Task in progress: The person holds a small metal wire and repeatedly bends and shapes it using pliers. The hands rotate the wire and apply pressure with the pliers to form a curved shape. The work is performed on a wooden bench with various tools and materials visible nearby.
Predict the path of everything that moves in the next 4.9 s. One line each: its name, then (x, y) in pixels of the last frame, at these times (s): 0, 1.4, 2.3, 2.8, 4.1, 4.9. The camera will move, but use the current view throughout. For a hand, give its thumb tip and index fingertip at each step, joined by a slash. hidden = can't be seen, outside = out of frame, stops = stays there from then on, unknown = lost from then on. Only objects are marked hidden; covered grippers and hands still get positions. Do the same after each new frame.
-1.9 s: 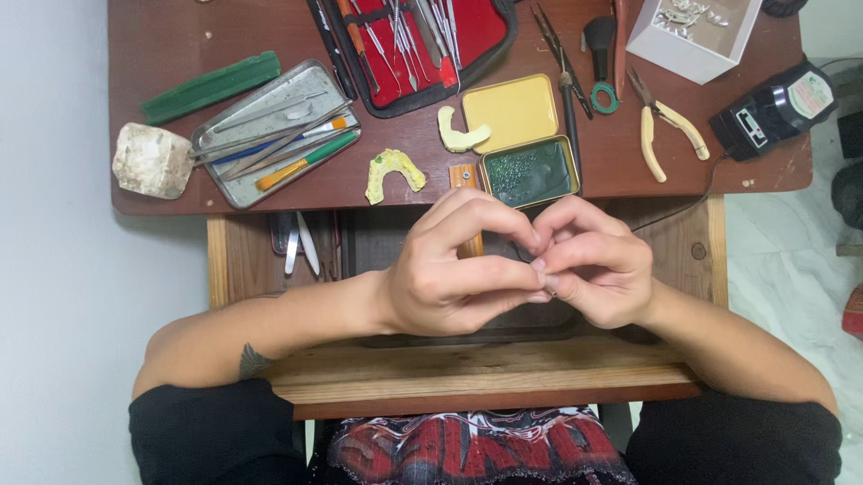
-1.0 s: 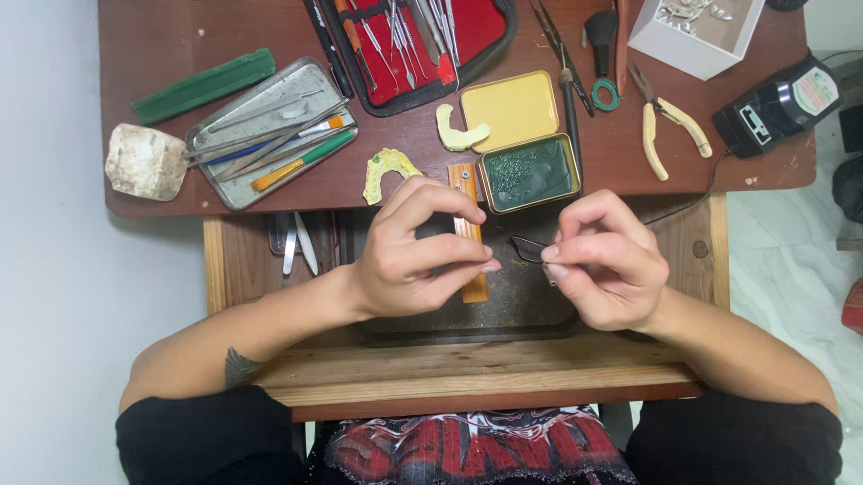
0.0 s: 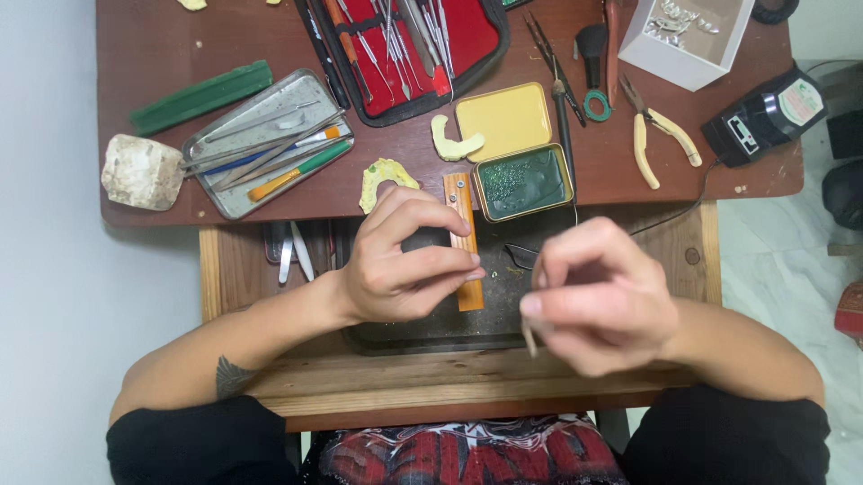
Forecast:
small metal wire piece: (530, 337) (520, 270) (484, 267) (478, 264) stops
right hand: (534, 307)/(526, 302) (530, 261)/(524, 249) (496, 263)/(502, 274) (499, 272)/(496, 244) (494, 257)/(488, 249) (493, 251)/(484, 248)

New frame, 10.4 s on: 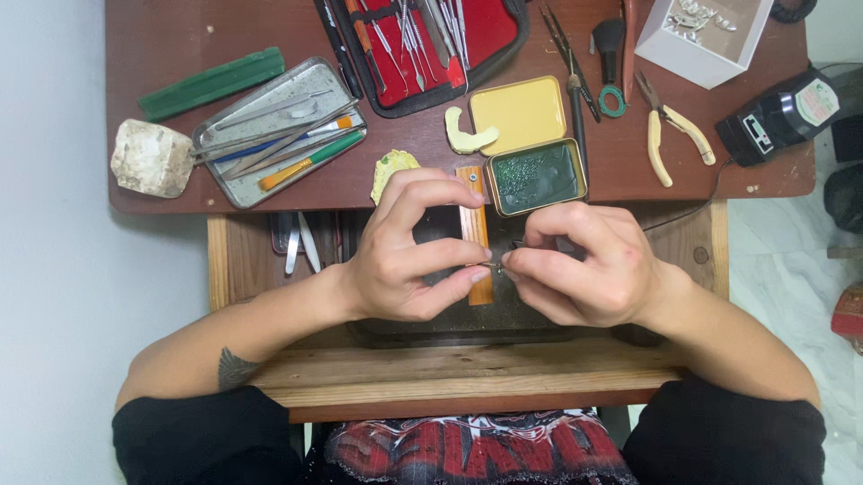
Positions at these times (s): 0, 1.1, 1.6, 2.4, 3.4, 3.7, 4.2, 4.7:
left hand: (488, 266)/(485, 259) (490, 261)/(480, 255) (493, 258)/(482, 246) (489, 260)/(491, 257) (484, 254)/(495, 240) (488, 257)/(490, 254) (487, 269)/(493, 267) (487, 262)/(493, 257)

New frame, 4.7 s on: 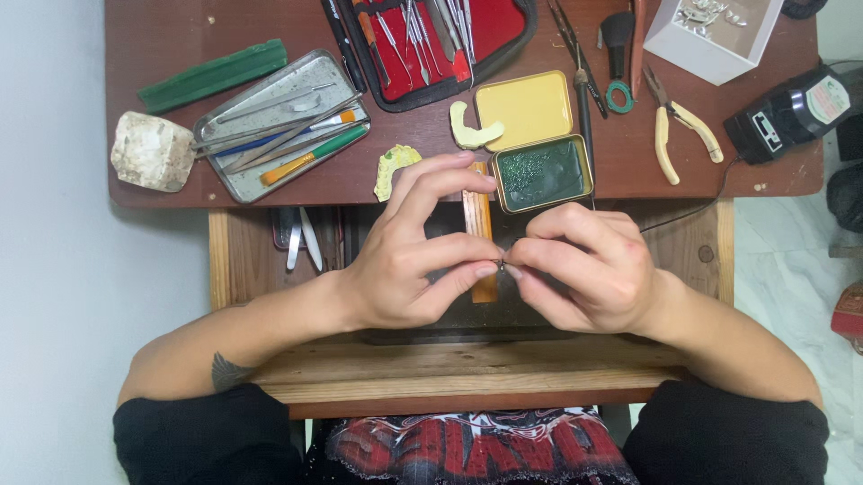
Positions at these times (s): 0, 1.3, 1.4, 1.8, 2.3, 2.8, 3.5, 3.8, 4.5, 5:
small metal wire piece: (502, 264) (503, 276) (504, 278) (502, 292) (502, 291) (500, 268) (496, 239) (495, 242) (494, 251) (493, 257)
cream-handled pliers: (673, 116) (673, 116) (673, 116) (673, 116) (673, 116) (673, 116) (673, 116) (672, 113) (668, 210) (552, 255)
left hand: (492, 260)/(498, 255) (495, 275)/(509, 261) (495, 278)/(509, 264) (499, 292)/(510, 285) (497, 292)/(514, 288) (491, 269)/(490, 252) (486, 234)/(489, 222) (494, 245)/(501, 233) (493, 257)/(497, 247) (492, 269)/(496, 259)
right hand: (516, 265)/(516, 251) (511, 280)/(513, 264) (512, 282)/(512, 268) (514, 295)/(511, 284) (514, 290)/(523, 288) (508, 276)/(512, 264) (516, 237)/(521, 211) (649, 141)/(695, 105) (671, 238)/(655, 185) (533, 267)/(553, 208)

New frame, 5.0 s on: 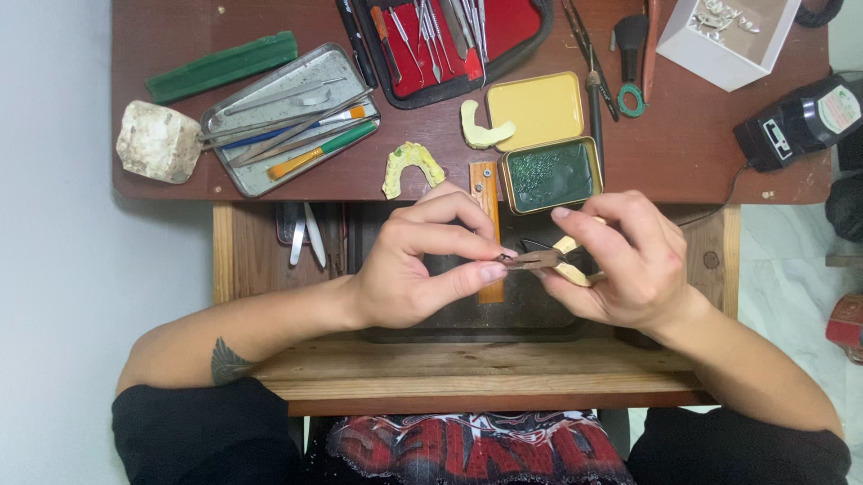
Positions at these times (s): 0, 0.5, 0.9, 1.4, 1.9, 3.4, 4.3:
small metal wire piece: (503, 259) (504, 255) (499, 256) (499, 259) (501, 266) (499, 259) (501, 280)
cream-handled pliers: (564, 259) (564, 256) (558, 253) (561, 259) (565, 266) (630, 260) (563, 274)
left hand: (502, 271)/(506, 261) (500, 270)/(509, 261) (501, 268)/(509, 259) (497, 264)/(507, 258) (502, 271)/(507, 265) (500, 266)/(506, 263) (514, 287)/(504, 277)
right hand: (541, 270)/(563, 211) (547, 263)/(567, 206) (543, 264)/(564, 218) (549, 268)/(574, 225) (557, 273)/(577, 232) (595, 257)/(614, 222) (544, 282)/(562, 230)

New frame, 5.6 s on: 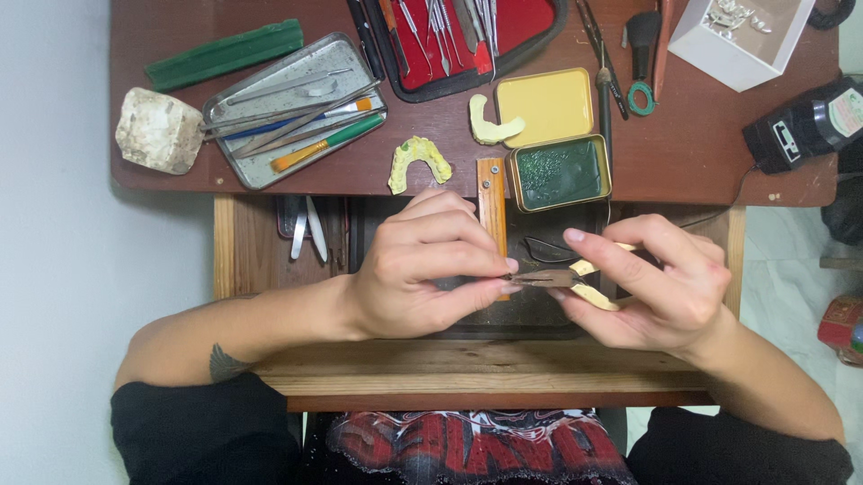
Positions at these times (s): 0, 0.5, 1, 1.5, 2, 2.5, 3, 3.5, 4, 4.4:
small metal wire piece: (511, 278) (510, 276) (511, 281) (513, 281) (512, 269) (511, 265) (511, 262) (511, 261) (514, 257) (515, 255)
left hand: (519, 282)/(510, 273) (514, 278)/(510, 269) (520, 296)/(515, 277) (520, 290)/(520, 273) (514, 269)/(504, 264) (512, 263)/(502, 262) (504, 259)/(504, 250) (516, 270)/(519, 240) (508, 259)/(513, 256) (513, 260)/(512, 246)
right hand: (558, 285)/(576, 233) (568, 275)/(577, 236) (567, 284)/(577, 238) (555, 292)/(565, 250) (555, 293)/(562, 246) (564, 283)/(581, 248) (574, 283)/(581, 251) (572, 284)/(583, 246) (565, 286)/(575, 241) (569, 290)/(579, 248)

